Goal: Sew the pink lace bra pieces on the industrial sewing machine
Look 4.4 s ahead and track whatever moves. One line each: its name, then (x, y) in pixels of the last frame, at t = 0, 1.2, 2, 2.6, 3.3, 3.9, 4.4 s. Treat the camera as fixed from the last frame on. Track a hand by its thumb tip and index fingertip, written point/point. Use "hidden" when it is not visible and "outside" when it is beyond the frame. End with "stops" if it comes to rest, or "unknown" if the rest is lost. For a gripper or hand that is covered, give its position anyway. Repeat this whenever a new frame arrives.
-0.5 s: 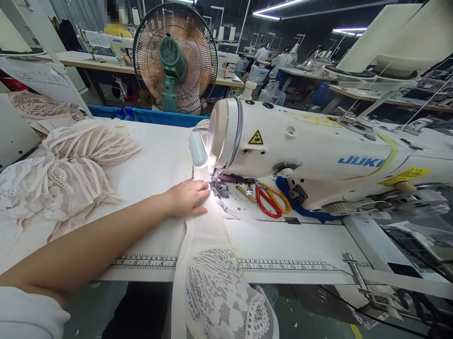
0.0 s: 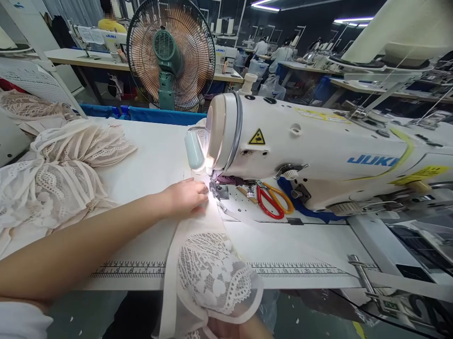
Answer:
pink lace bra piece: (209, 287) (186, 247) (181, 230) (180, 244) (180, 251) (180, 227) (176, 207)
left hand: (203, 212)/(203, 204) (213, 214)/(211, 206) (208, 209)/(207, 192) (186, 229)/(202, 227) (205, 246)/(216, 231) (202, 218)/(212, 216) (200, 197)/(208, 198)
right hand: outside/(190, 282) (195, 256)/(182, 221) (189, 227)/(174, 209) (237, 222)/(220, 207) (221, 230)/(220, 238) (215, 225)/(211, 216) (210, 221)/(211, 199)

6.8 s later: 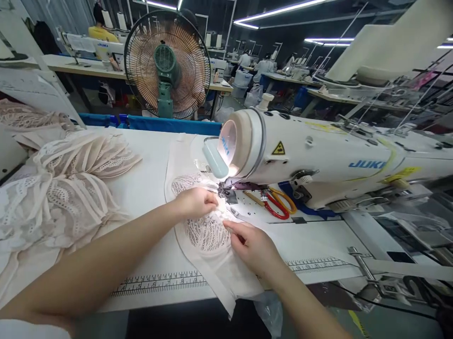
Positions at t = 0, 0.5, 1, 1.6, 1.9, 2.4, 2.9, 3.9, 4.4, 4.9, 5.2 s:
pink lace bra piece: (198, 215) (198, 217) (205, 212) (201, 216) (202, 216) (202, 215) (202, 209) (203, 191) (204, 189) (206, 185) (205, 185)
left hand: (215, 206)/(217, 206) (204, 205)/(215, 203) (212, 195)/(205, 195) (208, 209)/(214, 201) (211, 202)/(215, 196) (207, 199)/(216, 192) (209, 211)/(206, 202) (195, 205)/(199, 175) (194, 200)/(196, 174) (198, 191)/(198, 173) (224, 246)/(228, 225)
right hand: (235, 234)/(222, 223) (236, 237)/(220, 223) (237, 238)/(220, 224) (238, 233)/(226, 226) (239, 227)/(229, 224) (238, 225)/(229, 221) (239, 232)/(229, 227) (230, 220)/(224, 204) (229, 223)/(225, 204) (234, 227)/(228, 212) (252, 249)/(240, 248)

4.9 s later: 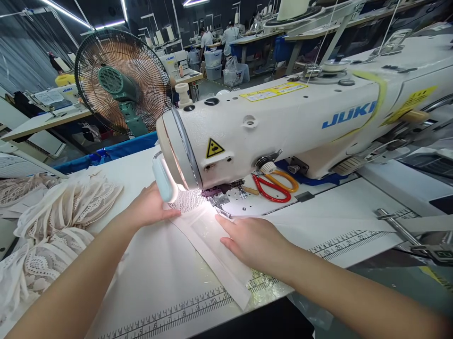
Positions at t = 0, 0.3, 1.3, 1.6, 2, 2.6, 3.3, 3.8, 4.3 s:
pink lace bra piece: (185, 200) (184, 201) (183, 195) (183, 196) (180, 197) (177, 200) (159, 161) (164, 166) (168, 171)
left hand: (179, 210)/(177, 188) (218, 265)/(218, 237) (223, 267)/(227, 253) (234, 282)/(223, 272) (221, 257)/(224, 248) (206, 234)/(218, 228) (197, 217)/(207, 211) unknown
right hand: (226, 238)/(218, 220) (251, 259)/(239, 260) (256, 256)/(245, 259) (257, 258)/(242, 259) (245, 244)/(233, 244) (236, 235)/(220, 222) (228, 234)/(212, 211) (226, 234)/(213, 216) (223, 234)/(215, 220)

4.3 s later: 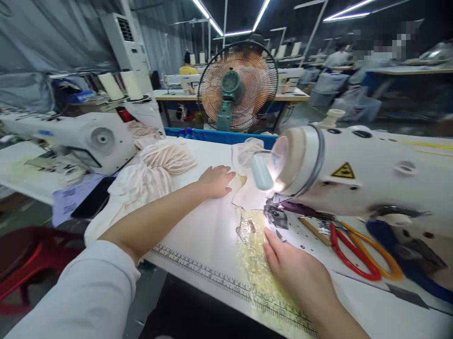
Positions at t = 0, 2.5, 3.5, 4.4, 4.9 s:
pink lace bra piece: hidden (225, 257) (209, 271) (208, 294) (229, 317)
right hand: (270, 245)/(265, 230) outside outside unknown

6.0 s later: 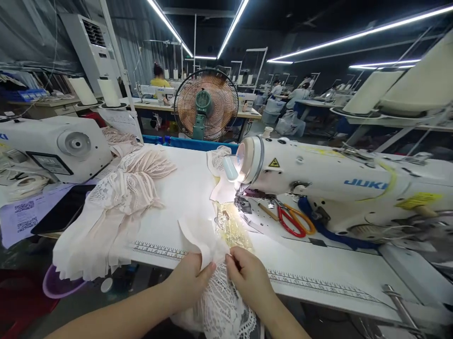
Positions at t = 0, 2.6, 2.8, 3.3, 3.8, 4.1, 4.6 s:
pink lace bra piece: (219, 165) (219, 165) (219, 165) (219, 165) (219, 163) (218, 162) (200, 204)
pink lace bra piece: (216, 297) (242, 297) (226, 280) (140, 173) (148, 177) stops
left hand: (220, 262)/(224, 265) (221, 236)/(221, 213) (186, 276)/(206, 242) (118, 141)/(129, 142) unknown

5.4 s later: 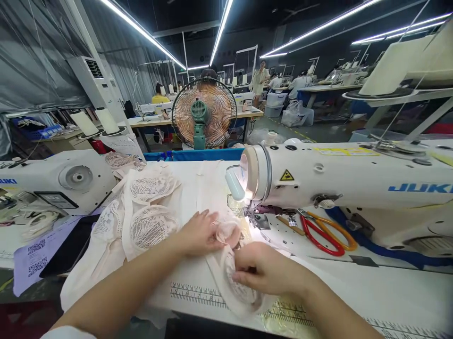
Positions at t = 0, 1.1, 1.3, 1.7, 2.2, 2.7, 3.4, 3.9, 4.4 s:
pink lace bra piece: (232, 254) (258, 305) (259, 299) (259, 295) (262, 301) (267, 311) (277, 309) (255, 274) (238, 262)
pink lace bra piece: hidden (217, 167) (212, 170) (202, 179) (200, 178) (197, 181) (191, 182) (190, 183) (196, 181)
left hand: (224, 247)/(220, 226) (207, 201)/(204, 202) (199, 200)/(194, 202) (193, 189)/(193, 186) (203, 232)/(196, 233) (199, 232)/(199, 212) (195, 231)/(198, 207) (178, 228)/(186, 200) (227, 256)/(234, 236)
right hand: (234, 264)/(248, 273) (240, 250)/(253, 256) (243, 242)/(252, 252) (238, 244)/(246, 251) (239, 242)/(245, 249) (236, 253)/(235, 253) (235, 253)/(228, 249) (247, 281)/(226, 262) unknown

